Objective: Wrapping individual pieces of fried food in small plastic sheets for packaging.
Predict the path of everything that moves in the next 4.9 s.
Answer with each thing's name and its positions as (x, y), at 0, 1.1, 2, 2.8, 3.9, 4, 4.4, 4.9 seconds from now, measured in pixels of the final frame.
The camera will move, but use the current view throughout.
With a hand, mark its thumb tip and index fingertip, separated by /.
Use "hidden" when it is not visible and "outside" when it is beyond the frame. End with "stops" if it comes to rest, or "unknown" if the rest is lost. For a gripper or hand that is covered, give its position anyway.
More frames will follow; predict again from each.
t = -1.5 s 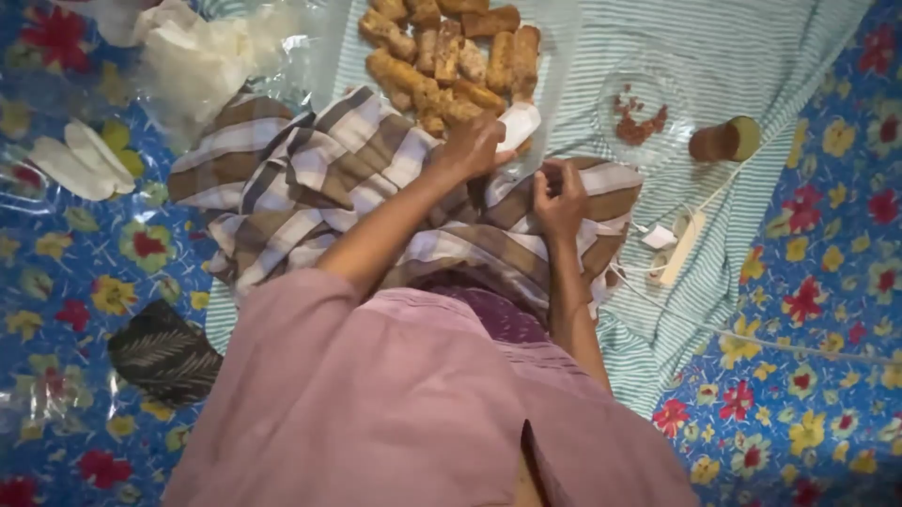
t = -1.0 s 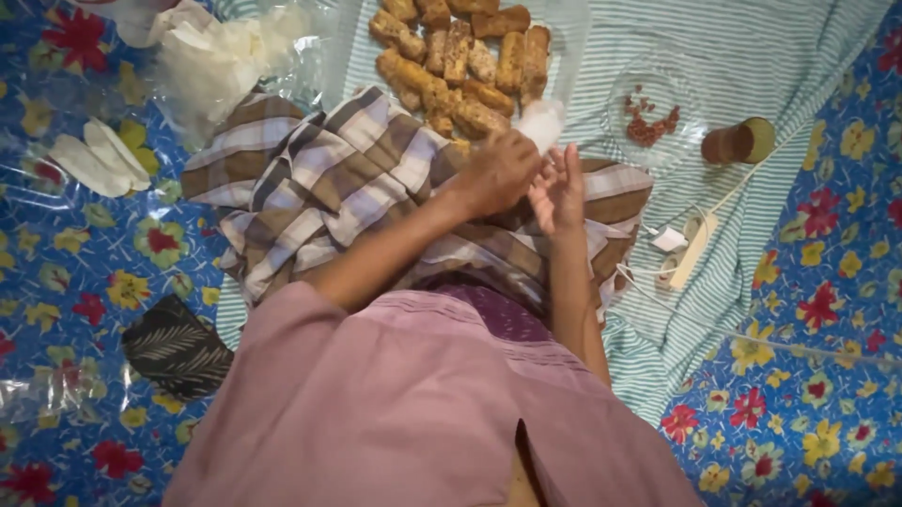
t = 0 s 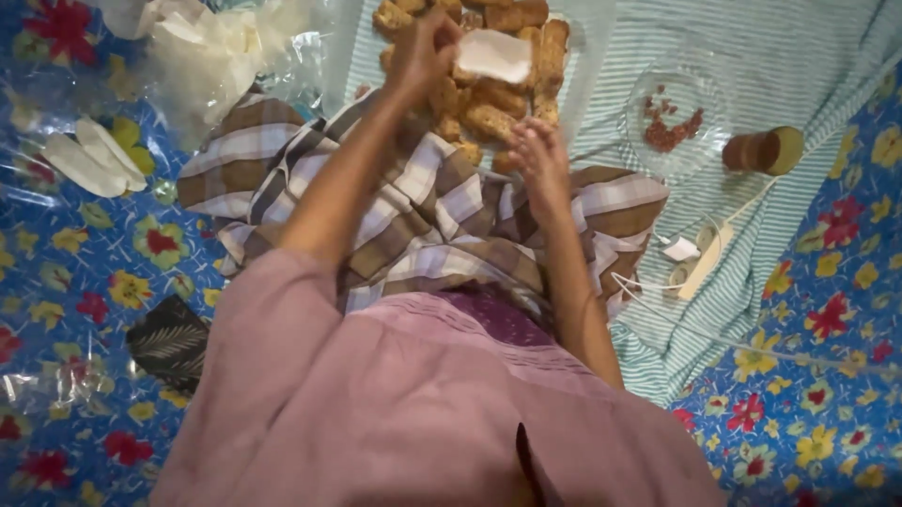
white paper liner: (493, 56) (471, 42) (471, 42) (471, 42) (471, 42) (474, 51) stops
fried food piece: (490, 121) (488, 123) (493, 128) (493, 127) (486, 30) (482, 38) (478, 50) (479, 52)
left hand: (448, 51)/(458, 39) (476, 83)/(475, 107) (469, 128)/(489, 82) (467, 113)/(499, 74) (453, 17)/(466, 3) (476, 69)/outside (468, 60)/(462, 28) (471, 65)/(459, 34)
right hand: (529, 135)/(531, 121) (510, 147)/(515, 129) (504, 151)/(516, 129) (506, 146)/(514, 129) (501, 44)/(500, 18) (493, 54)/(496, 23) (490, 66)/(495, 48) (497, 68)/(498, 48)

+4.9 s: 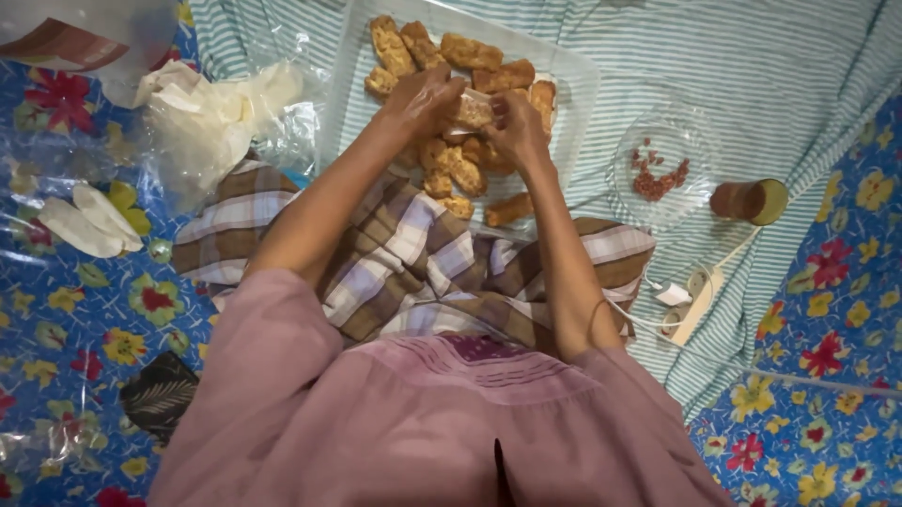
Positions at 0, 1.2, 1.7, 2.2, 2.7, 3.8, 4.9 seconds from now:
small clear plastic wrapper: hidden (282, 112) (342, 240) (409, 209) (435, 195) (471, 165) (484, 191)
small clear plastic wrapper: hidden hidden hidden hidden (344, 237) (253, 177) hidden
left hand: (465, 119)/(452, 92) (266, 132)/(261, 103) (325, 275)/(310, 234) (332, 264)/(327, 218) (317, 247)/(305, 206) (221, 192)/(170, 170) (440, 244)/(442, 200)
right hand: (491, 122)/(491, 104) (500, 228)/(496, 223) (456, 208)/(444, 191) (487, 178)/(482, 185) (519, 185)/(513, 190) (515, 189)/(523, 192) (493, 235)/(502, 224)

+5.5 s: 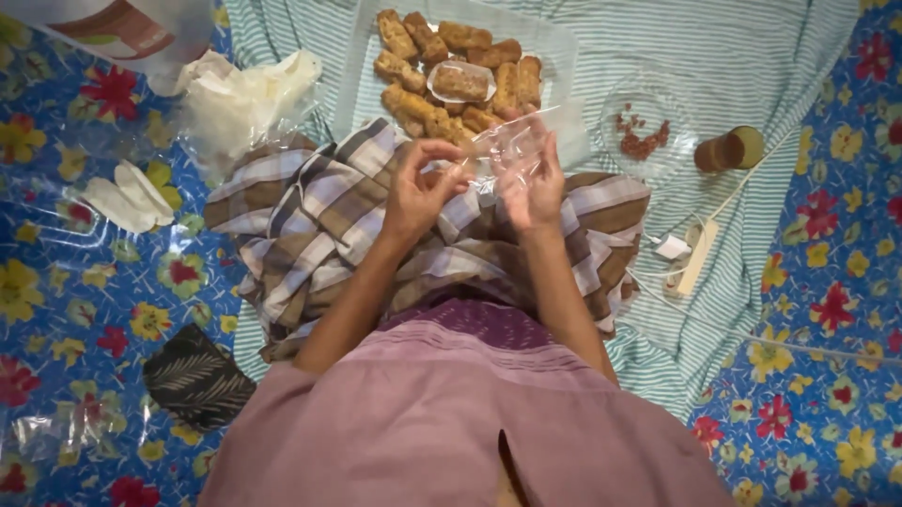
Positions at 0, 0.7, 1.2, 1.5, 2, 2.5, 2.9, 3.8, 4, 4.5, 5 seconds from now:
white paper liner: (461, 82) (461, 82) (461, 82) (461, 82) (461, 82) (461, 82) (461, 82) (477, 87) (479, 84) (478, 88) (463, 82)
small clear plastic wrapper: (519, 151) (514, 168) (509, 172) (505, 183) (512, 182) (530, 176) (529, 171) (555, 185) (557, 185) (563, 181) (574, 165)
left hand: (460, 163)/(454, 143) (482, 199)/(487, 184) (479, 198)/(491, 186) (472, 203)/(485, 193) (462, 199)/(478, 192) (489, 203)/(494, 195) (500, 199)/(504, 185) (460, 95)/(470, 49) (458, 98)/(461, 67) (455, 98)/(453, 74) (461, 97)/(438, 89)
right hand: (551, 130)/(531, 105) (534, 148)/(511, 121) (543, 154)/(525, 134) (546, 153)/(541, 149) (574, 141)/(554, 154) (568, 166)/(529, 136) (539, 158)/(527, 135) (573, 159)/(570, 153) (573, 159)/(569, 155) (579, 157)/(570, 152) (597, 141)/(584, 139)

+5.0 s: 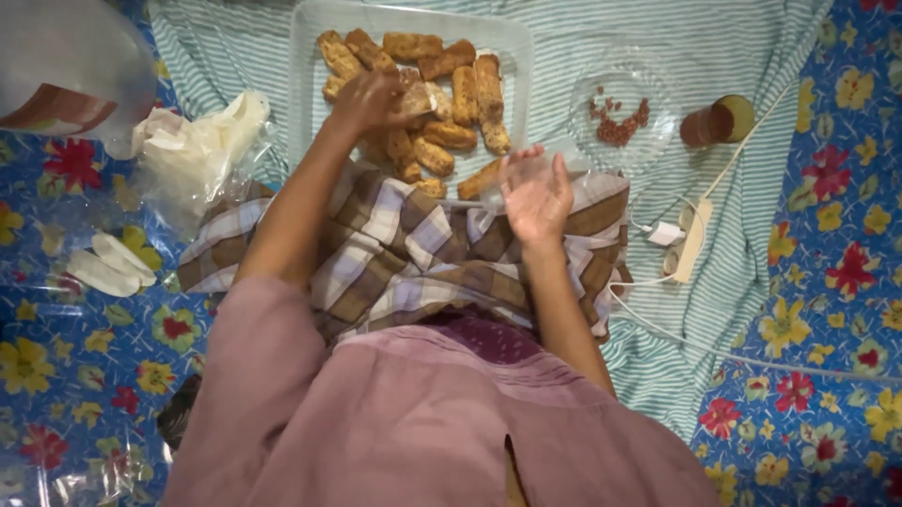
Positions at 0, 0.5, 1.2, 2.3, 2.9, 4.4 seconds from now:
white paper liner: (416, 100) (399, 197) (432, 220) (439, 187) (440, 186) (427, 169)
fried food piece: (411, 100) (391, 200) (424, 225) (435, 199) (441, 193) (439, 185)
small clear plastic wrapper: (534, 180) (512, 170) (491, 182) (469, 178) (461, 181) (449, 174)
left hand: (416, 115)/(391, 111) (392, 226)/(384, 180) (436, 238)/(421, 206) (424, 228)/(411, 208) (421, 228)/(412, 216) (416, 233)/(414, 228)
right hand: (555, 153)/(541, 152) (533, 139)/(508, 125) (495, 155)/(475, 135) (460, 163)/(450, 146) (456, 166)/(438, 156) (441, 175)/(437, 136)

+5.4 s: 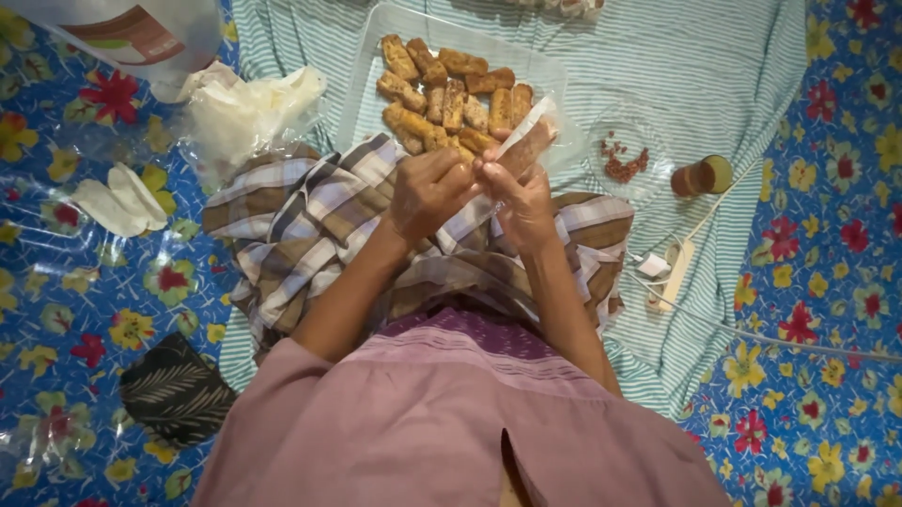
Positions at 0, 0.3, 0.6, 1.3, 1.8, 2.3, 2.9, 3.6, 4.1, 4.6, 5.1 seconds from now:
white paper liner: (526, 127) (519, 129) (518, 132) (496, 185) (480, 185) (474, 180) (472, 189) (469, 196) (473, 189) (476, 185) (478, 192)
fried food piece: (526, 146) (517, 152) (514, 154) (487, 192) (473, 196) (469, 193) (468, 200) (468, 206) (468, 200) stops
small clear plastic wrapper: (524, 146) (517, 152) (514, 154) (492, 201) (478, 198) (474, 193) (474, 198) (472, 203) stops
left hand: (489, 176)/(473, 179) (477, 170)/(457, 191) (476, 169)/(457, 192) (484, 175)/(481, 140) (460, 163)/(460, 165) (453, 159)/(442, 167) (447, 165)/(434, 179) (437, 178)/(445, 181) (468, 228)/(440, 182) (471, 212)/(460, 174) (467, 218)/(467, 177)
right hand: (487, 167)/(499, 131) (473, 173)/(487, 138) (470, 178)/(484, 142) (481, 233)/(471, 207) (488, 222)/(477, 171) (498, 178)/(505, 181) (502, 181)/(519, 193) (494, 185)/(517, 193) (499, 185)/(514, 192) (504, 187)/(509, 178) (484, 197)/(485, 149)

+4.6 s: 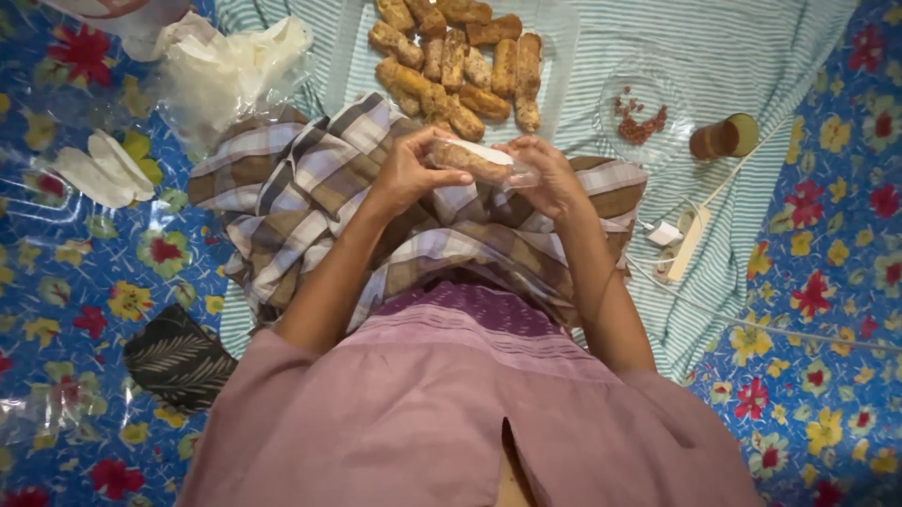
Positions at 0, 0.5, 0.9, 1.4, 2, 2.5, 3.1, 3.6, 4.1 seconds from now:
white paper liner: (479, 151) (481, 159) (481, 135) (541, 103) (550, 106) (556, 106) (560, 108) (543, 115) (507, 131)
fried food piece: (471, 162) (471, 164) (491, 147) (536, 124) (545, 124) (550, 124) (552, 127) (537, 135) (509, 149)
small clear plastic wrapper: (483, 165) (481, 174) (490, 162) (524, 129) (528, 132) (535, 130) (539, 132) (528, 136) (503, 147)
left hand: (472, 181)/(461, 139) (469, 188)/(469, 143) (477, 145)/(477, 111) (495, 164)/(482, 143) (464, 139)/(458, 126) (468, 139)/(461, 127) (492, 165)/(487, 138) (474, 144)/(492, 167) (465, 158)/(471, 168)
right hand: (509, 152)/(515, 141) (487, 166)/(488, 111) (480, 154)/(468, 138) (549, 106)/(531, 97) (570, 108)/(549, 94) (575, 111)/(557, 97) (575, 116)/(559, 98) (562, 122)/(544, 102) (529, 131)/(500, 119)

